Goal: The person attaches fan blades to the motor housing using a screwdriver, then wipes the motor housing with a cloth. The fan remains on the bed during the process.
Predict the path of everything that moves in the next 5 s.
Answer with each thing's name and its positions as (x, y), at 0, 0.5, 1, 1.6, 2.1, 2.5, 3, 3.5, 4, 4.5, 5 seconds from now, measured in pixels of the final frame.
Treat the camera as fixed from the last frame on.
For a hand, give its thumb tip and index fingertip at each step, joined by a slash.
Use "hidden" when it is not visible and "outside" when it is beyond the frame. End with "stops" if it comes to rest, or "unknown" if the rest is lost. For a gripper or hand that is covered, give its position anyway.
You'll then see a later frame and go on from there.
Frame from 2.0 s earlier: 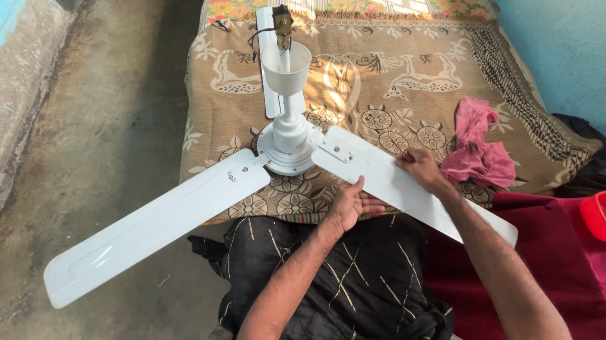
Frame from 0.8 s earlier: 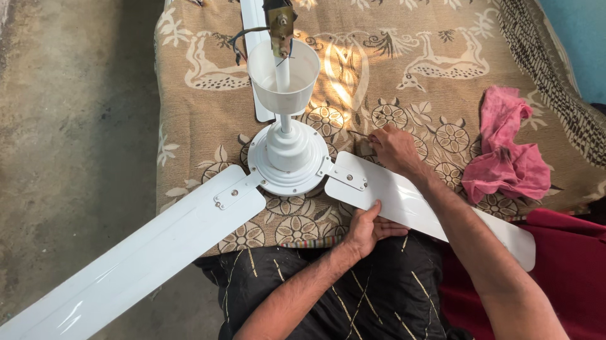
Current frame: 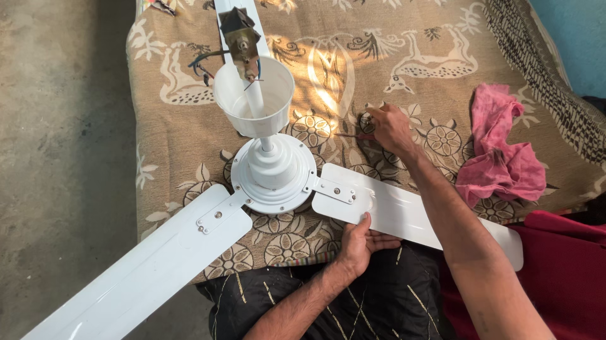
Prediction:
white fan blade: (413, 215) (417, 214) (425, 220) (429, 223) (427, 225) (413, 230) (406, 237) (397, 229) (396, 228) (399, 228) (421, 230)
left hand: (365, 211)/(390, 220) (367, 211)/(390, 217) (368, 210)/(390, 220) (371, 211)/(392, 217) (380, 215)/(392, 215) (392, 225)/(396, 219) (397, 234)/(401, 240) (391, 223)/(398, 222) (395, 228)/(403, 228) (394, 228)/(401, 225) (385, 220)/(389, 211)
right hand: (376, 116)/(366, 111) (370, 131)/(364, 131) (322, 171)/(317, 169) (317, 173)/(317, 172) (313, 176)/(321, 174) (335, 161)/(333, 163) (346, 160)/(360, 165) (347, 159)/(347, 155) (341, 160)/(353, 165) (345, 162)/(353, 163) (323, 169)/(329, 164)

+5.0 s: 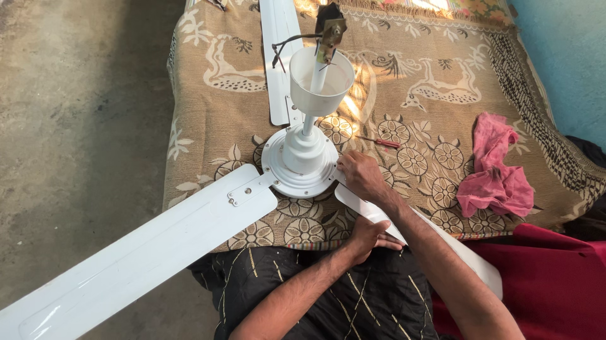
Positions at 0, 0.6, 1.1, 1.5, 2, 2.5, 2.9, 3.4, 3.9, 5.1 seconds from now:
white fan blade: (421, 233) (424, 228) (427, 226) (427, 222) (427, 223) (431, 223) (430, 222) (433, 224) (429, 220) (427, 215)
right hand: (337, 168)/(342, 165) (341, 167)/(342, 169) (341, 167)/(341, 167) (342, 170)/(343, 169) (332, 168)/(343, 169) (343, 172)/(345, 168) (334, 169)/(342, 165) (335, 168)/(340, 171) (352, 158)/(349, 156) (354, 178)/(349, 175)

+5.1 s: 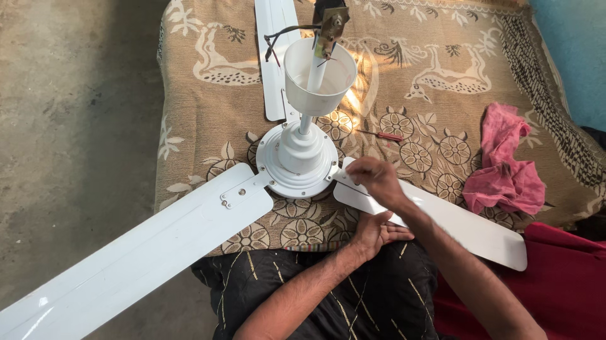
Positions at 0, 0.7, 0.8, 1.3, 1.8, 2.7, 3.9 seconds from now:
left hand: (392, 210)/(398, 207) (391, 214)/(396, 214) (387, 219)/(394, 216) (382, 205)/(387, 204) (385, 207)/(390, 206) (387, 214)/(393, 213) (381, 213)/(390, 219)
right hand: (354, 176)/(348, 173) (337, 178)/(331, 177) (337, 177)/(332, 177) (331, 179)/(335, 177) (335, 179)/(335, 174) (334, 180)/(335, 176) (323, 179)/(334, 176)

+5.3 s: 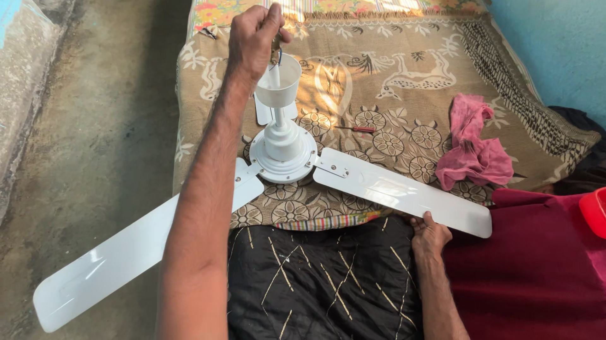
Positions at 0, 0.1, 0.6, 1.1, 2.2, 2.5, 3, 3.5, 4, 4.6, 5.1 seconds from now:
white fan blade: (401, 192) (402, 192) (404, 184) (403, 171) (404, 177) (403, 177) (404, 176) (404, 176) (406, 177) (406, 172) (409, 166)
left hand: (275, 6)/(281, 29) (270, 13)/(276, 33) (259, 32)/(262, 49) (271, 48)/(273, 56) (327, 45)/(301, 43) (319, 39)/(289, 36) (293, 40)/(273, 19) (193, 177)/(174, 183) (166, 221)/(155, 235) (173, 236)/(164, 255) (181, 244)/(170, 250)
right hand: (427, 213)/(430, 210) (428, 212)/(430, 209) (433, 201)/(435, 197) (432, 182)/(433, 182) (430, 190)/(430, 193) (428, 189)/(426, 192) (412, 190)/(405, 190) (408, 190)/(405, 190) (410, 189)/(407, 189) (412, 184)/(409, 183) (413, 177)/(412, 178)

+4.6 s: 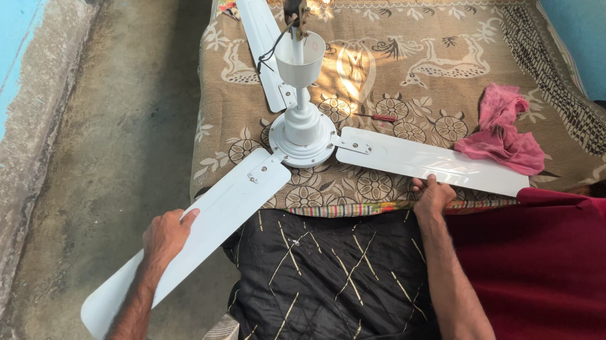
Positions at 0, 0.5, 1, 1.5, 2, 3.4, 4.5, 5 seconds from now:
white fan blade: (428, 162) (431, 156) (428, 150) (428, 150) (428, 150) (420, 148) stops
left hand: (195, 212)/(186, 229) (203, 220)/(192, 225) (218, 241)/(204, 235) (220, 238)/(214, 236) (201, 219)/(189, 214) (247, 189)/(228, 188) (317, 92)/(314, 99) (316, 91)/(313, 96)
right hand: (433, 175)/(430, 174) (435, 168)/(434, 169) (433, 161)/(431, 164) (433, 161)/(432, 163) (432, 164)/(431, 168) (339, 142)/(338, 142) (333, 144)/(341, 142) (340, 143)/(340, 144)

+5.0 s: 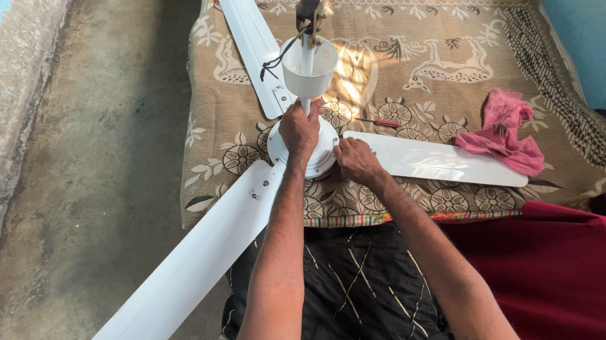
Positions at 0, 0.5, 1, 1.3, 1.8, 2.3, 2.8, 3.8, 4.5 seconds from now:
red-handled screwdriver: (380, 122) (380, 122) (376, 123) (371, 120) (356, 142) (352, 145) (348, 144) (340, 144) (341, 144)
right hand: (342, 152)/(342, 153) (360, 142)/(358, 142) (385, 126)/(380, 123) (369, 123)/(364, 121) (364, 136)/(360, 139) (361, 140)/(354, 142) (355, 137)/(352, 140) (347, 138)/(346, 134) (347, 136)/(346, 134)

